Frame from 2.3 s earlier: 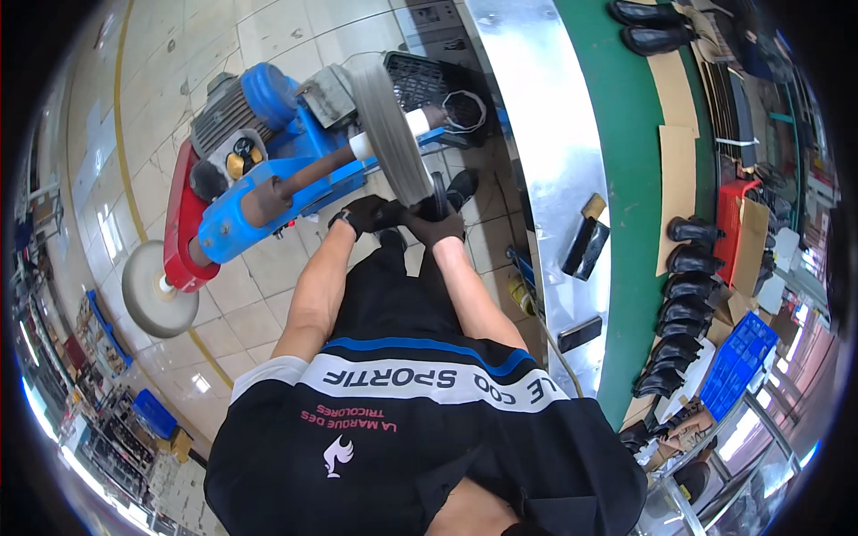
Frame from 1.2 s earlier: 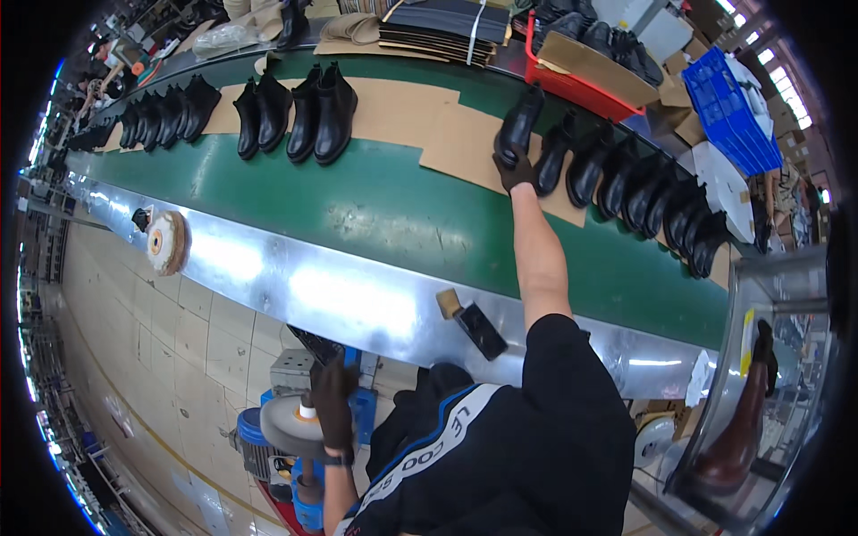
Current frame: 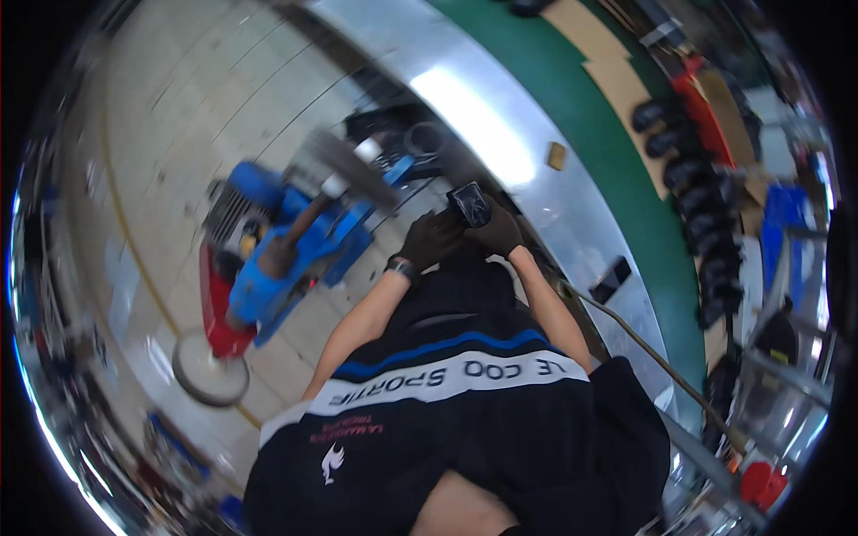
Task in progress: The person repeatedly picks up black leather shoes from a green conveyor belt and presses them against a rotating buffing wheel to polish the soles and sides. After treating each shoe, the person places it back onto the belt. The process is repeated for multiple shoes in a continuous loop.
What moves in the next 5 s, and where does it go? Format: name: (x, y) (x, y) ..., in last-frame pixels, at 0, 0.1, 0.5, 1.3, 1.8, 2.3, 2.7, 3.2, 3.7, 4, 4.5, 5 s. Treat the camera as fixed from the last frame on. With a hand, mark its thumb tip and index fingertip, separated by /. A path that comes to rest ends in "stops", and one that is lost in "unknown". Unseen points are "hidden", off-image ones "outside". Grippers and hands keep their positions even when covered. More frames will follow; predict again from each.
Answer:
black polishing wax block: (469, 205) (448, 211) (420, 208) (415, 211) (409, 220) (564, 194) (582, 216) stops
black leather ankle boot: outside outside outside outside outside outside outside (546, 5) (530, 16) (526, 136) (468, 246) (438, 211)
left hand: (454, 236)/(460, 219) (454, 241)/(452, 218) (439, 230)/(430, 209) (431, 232)/(425, 213) (419, 239)/(417, 223) (387, 276)/(388, 272) (375, 294)/(381, 297) (331, 249)/(329, 244) (492, 39)/(419, 8) (406, 95)/(437, 80) (379, 214)/(413, 199) (381, 195)/(392, 183)
right hand: (467, 232)/(480, 194) (448, 237)/(458, 196) (426, 235)/(429, 192) (421, 238)/(427, 193) (412, 248)/(422, 202) (560, 209)/(575, 200) (561, 125)/(573, 113) outside outside (619, 171)/(670, 139) (496, 273)/(485, 269) (437, 226)/(430, 225)

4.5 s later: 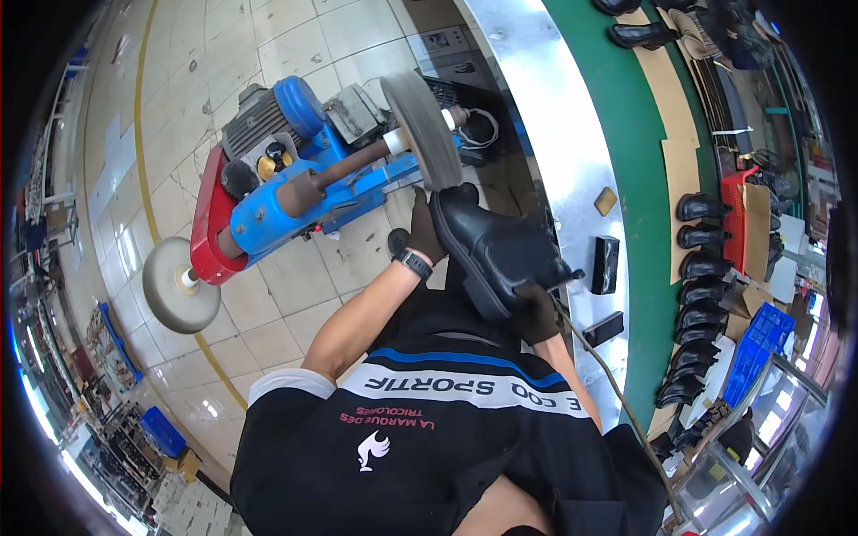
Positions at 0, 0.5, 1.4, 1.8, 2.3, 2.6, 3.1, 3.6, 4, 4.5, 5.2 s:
black leather ankle boot: (499, 252) (475, 205) (439, 235) (461, 236) (463, 229) (451, 218) (446, 213) (480, 185) (463, 225) (446, 239) (450, 245)
left hand: (420, 186)/(460, 185) (424, 166)/(439, 159) (427, 185)/(449, 184) (440, 192)/(459, 192) (419, 194)/(424, 188) (375, 190)/(385, 184) (425, 148)/(415, 150) (527, 229)/(525, 221) (418, 208)/(405, 189) (413, 212)/(414, 201) (444, 208)/(460, 200)
right hand: (517, 289)/(508, 281) (473, 221)/(465, 216) (472, 241)/(447, 213) (489, 274)/(479, 222) (481, 250)/(477, 240) (493, 219)/(464, 226) (479, 225)/(464, 231) (459, 220)/(439, 219) (476, 211)/(452, 209) (452, 228)/(443, 228) (462, 279)/(473, 229)

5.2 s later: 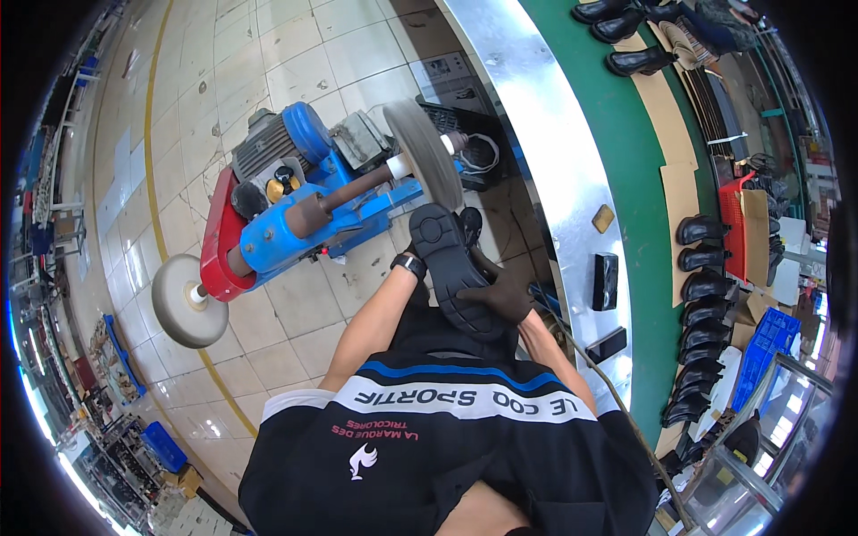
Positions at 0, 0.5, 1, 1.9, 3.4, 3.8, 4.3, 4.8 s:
black leather ankle boot: (453, 265) (473, 241) (479, 253) (443, 232) (708, 210) (700, 220) stops
black leather ankle boot: (639, 60) (639, 60) (639, 60) (639, 60) (639, 60) (639, 60) (638, 76) (664, 116)
left hand: (448, 231)/(463, 223) (441, 219)/(444, 195) (443, 242)/(451, 236) (411, 246)/(413, 238) (526, 189)/(527, 184) (524, 248)/(518, 217) (499, 226)/(496, 213) (626, 103)/(586, 59)
right hand: (464, 298)/(475, 250) (496, 254)/(473, 249) (518, 272)/(481, 272) (466, 221)/(457, 218) (688, 226)/(688, 223) (653, 173)/(649, 178) (646, 67)/(650, 68) (717, 133)/(710, 147)

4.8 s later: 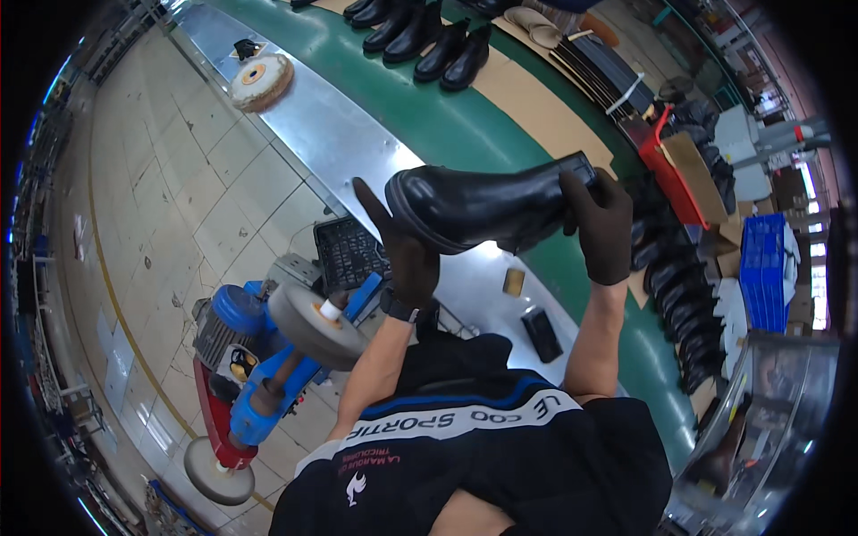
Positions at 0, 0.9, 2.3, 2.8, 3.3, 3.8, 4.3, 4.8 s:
black leather ankle boot: (485, 208) (444, 412) (402, 406) (431, 384) (398, 394) (381, 391) (408, 355) (379, 379)
left hand: (430, 231)/(385, 188) (378, 367)/(402, 363) (368, 371)/(370, 359) (391, 361)/(375, 341) (349, 355)/(372, 346) (359, 358)/(374, 348) (353, 346)/(359, 339) (319, 370)/(322, 371)
right hand: (565, 175)/(566, 191) (485, 444)/(472, 412) (428, 443)/(405, 399) (438, 425)/(441, 393) (423, 416)/(390, 393) (400, 400)/(374, 383) (414, 359)/(410, 359) (410, 354)/(407, 365)

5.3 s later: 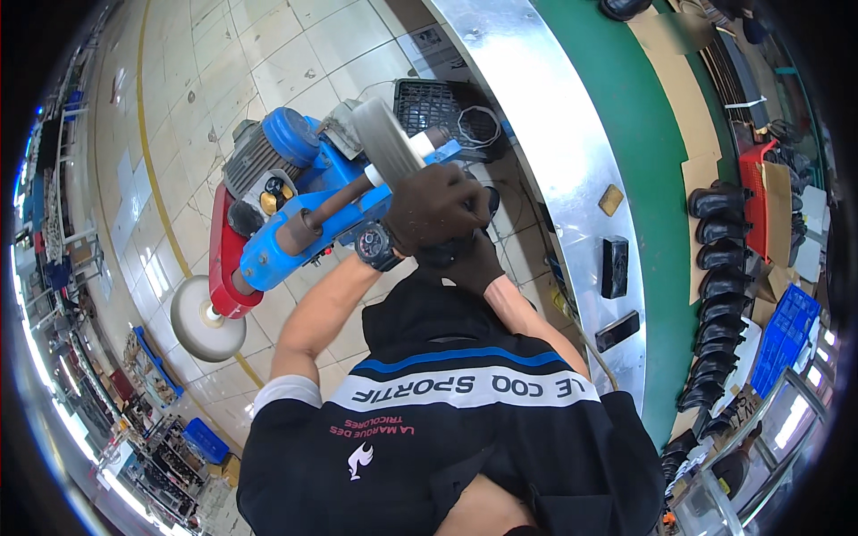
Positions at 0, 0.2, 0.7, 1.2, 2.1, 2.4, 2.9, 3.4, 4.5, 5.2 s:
black leather ankle boot: (446, 244) (466, 213) (451, 242) (461, 266) (462, 266) (456, 267) (471, 252) (476, 267) (448, 227) (446, 228)
left hand: (475, 209)/(473, 207) (497, 276)/(504, 270) (419, 215)/(423, 211) (411, 213)/(429, 213) (440, 234)/(443, 215) (432, 222)/(438, 212) (434, 223)/(435, 200) (444, 240)/(445, 229) (416, 227)/(422, 213) (425, 262)/(427, 248)
right hand: (432, 259)/(443, 220) (459, 234)/(448, 226) (453, 227)/(438, 230) (464, 264)/(453, 263) (475, 314)/(480, 247) (471, 315)/(473, 256) (489, 277)/(480, 286) (520, 302)/(474, 282) (480, 222)/(448, 220) (476, 216)/(463, 210)

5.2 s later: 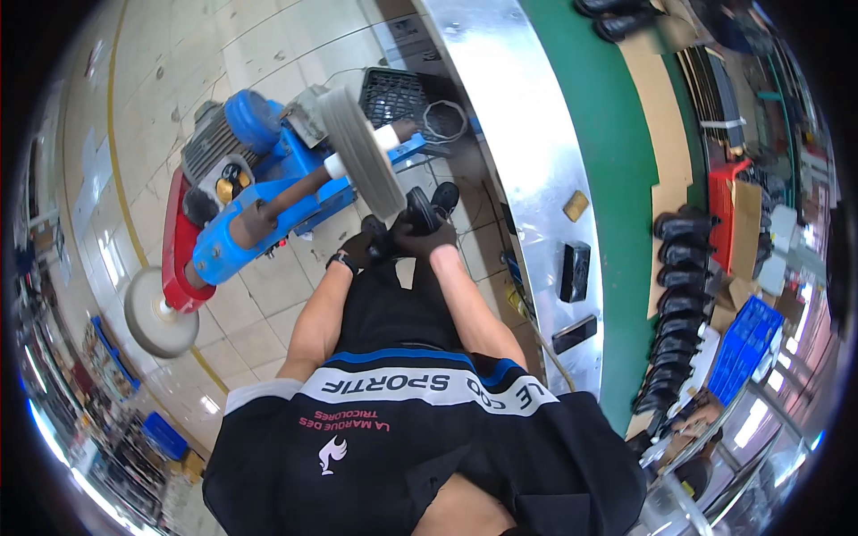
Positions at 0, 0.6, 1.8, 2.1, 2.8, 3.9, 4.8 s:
black polishing wax block: (574, 271) hidden (579, 260) (572, 256) (410, 222) (409, 223) (532, 219)
black leather ankle boot: (406, 224) (589, 214) hidden hidden hidden hidden hidden
left hand: (383, 256)/(387, 243) (612, 167)/(627, 161) (430, 228)/(436, 223) (360, 276)/(366, 268) (418, 243)/(403, 233) (409, 234)/(414, 211) (358, 252)/(363, 247)
right hand: (437, 213)/(425, 206) (609, 264)/(605, 250) (554, 273)/(579, 263) (551, 265)/(580, 253) (402, 241)/(429, 206) (397, 244)/(420, 203) (509, 225)/(533, 213)

